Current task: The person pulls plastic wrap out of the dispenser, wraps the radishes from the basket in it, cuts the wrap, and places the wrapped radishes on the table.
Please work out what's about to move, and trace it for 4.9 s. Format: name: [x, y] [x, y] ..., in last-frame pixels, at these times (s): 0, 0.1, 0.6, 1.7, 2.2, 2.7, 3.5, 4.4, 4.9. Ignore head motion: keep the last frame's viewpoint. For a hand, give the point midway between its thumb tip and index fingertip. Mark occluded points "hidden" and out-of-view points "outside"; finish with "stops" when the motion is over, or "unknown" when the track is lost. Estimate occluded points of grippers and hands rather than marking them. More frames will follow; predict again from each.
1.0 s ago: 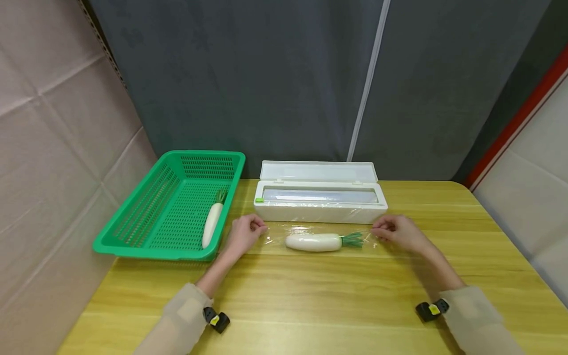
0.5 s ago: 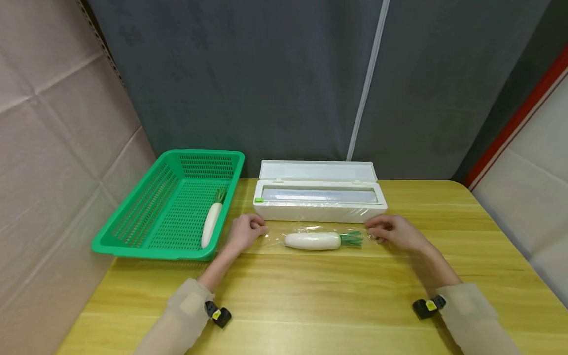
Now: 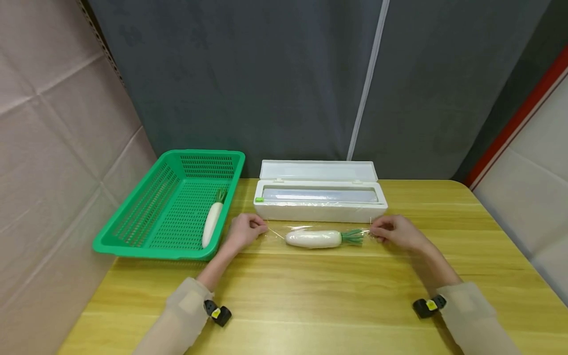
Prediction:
left hand: [265, 229] [264, 230] [265, 231] [261, 221] [258, 214] [259, 204] [266, 197] stops
right hand: [373, 233] [373, 233] [374, 233] [377, 229] [381, 220] [369, 211] [344, 205] [312, 201] [287, 198]

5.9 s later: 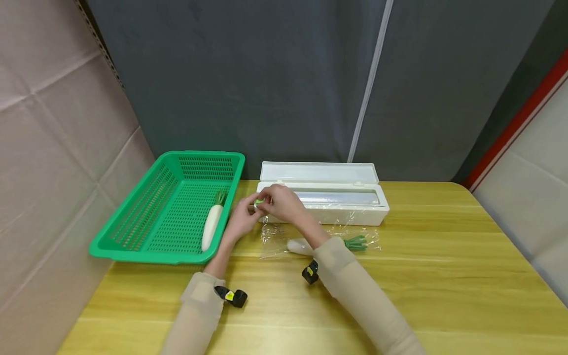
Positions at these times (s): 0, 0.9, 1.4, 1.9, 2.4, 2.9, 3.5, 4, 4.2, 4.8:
small green slide cutter: [258, 202] [261, 201] [262, 201] [263, 202] [264, 202] [266, 202] [274, 203] [279, 203] [284, 203] [295, 203]
right hand: [258, 204] [261, 203] [262, 203] [265, 201] [266, 202] [268, 202] [275, 203] [281, 203] [284, 204] [295, 204]

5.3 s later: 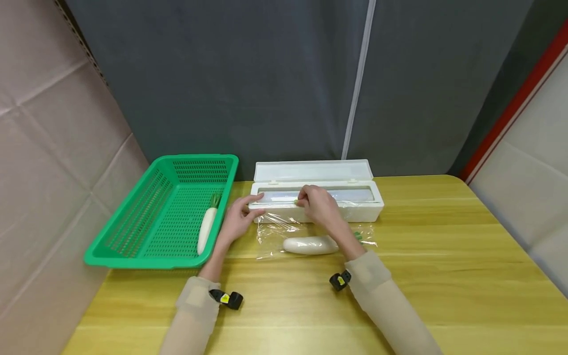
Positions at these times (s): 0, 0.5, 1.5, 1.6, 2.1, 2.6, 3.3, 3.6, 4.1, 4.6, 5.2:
small green slide cutter: [296, 202] [305, 202] [314, 201] [315, 201] [318, 201] [328, 202] [339, 201] [343, 201] [347, 201] stops
right hand: [298, 203] [307, 203] [317, 202] [317, 202] [321, 202] [331, 201] [342, 201] [346, 201] [350, 202] stops

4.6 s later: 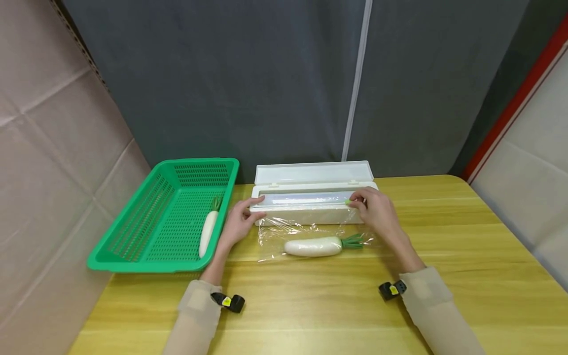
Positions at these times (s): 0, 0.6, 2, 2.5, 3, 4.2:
small green slide cutter: [348, 202] [348, 202] [358, 202] [367, 202] [377, 201] [376, 200]
right hand: [351, 203] [352, 203] [363, 203] [372, 203] [382, 201] [378, 198]

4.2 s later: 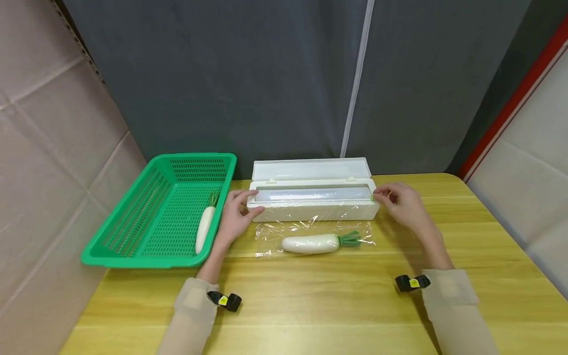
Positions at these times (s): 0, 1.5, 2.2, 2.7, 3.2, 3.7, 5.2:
sheet of clear plastic wrap: [314, 229] [315, 229] [315, 231] [315, 236] [317, 241] stops
left hand: [259, 200] [261, 209] [261, 216] [265, 226] [266, 239] [268, 249] [274, 258]
right hand: [377, 196] [372, 200] [368, 204] [371, 212] [374, 224] [372, 234] [366, 245]

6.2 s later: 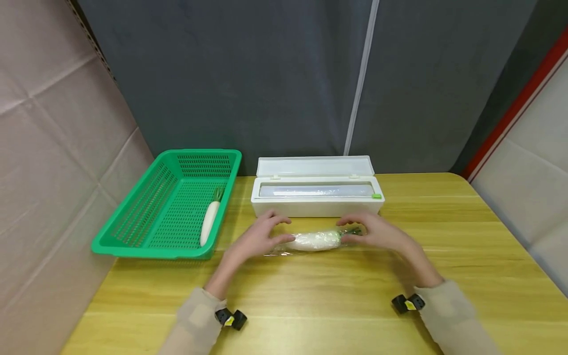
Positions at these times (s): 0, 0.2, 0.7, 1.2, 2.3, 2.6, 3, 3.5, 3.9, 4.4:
white radish with green leaves: [318, 240] [318, 241] [319, 239] [320, 240] [323, 211] [327, 204] [327, 199] [327, 198] [324, 199] [329, 195]
sheet of clear plastic wrap: [317, 241] [317, 241] [319, 240] [320, 240] [325, 211] [328, 204] [329, 199] [328, 198] [326, 198] [331, 195]
left hand: [293, 233] [301, 237] [302, 243] [286, 247] [281, 226] [279, 219] [280, 205] [276, 201] [272, 200] [279, 201]
right hand: [339, 235] [330, 241] [335, 241] [349, 244] [367, 200] [374, 192] [376, 189] [380, 188] [379, 191] [382, 186]

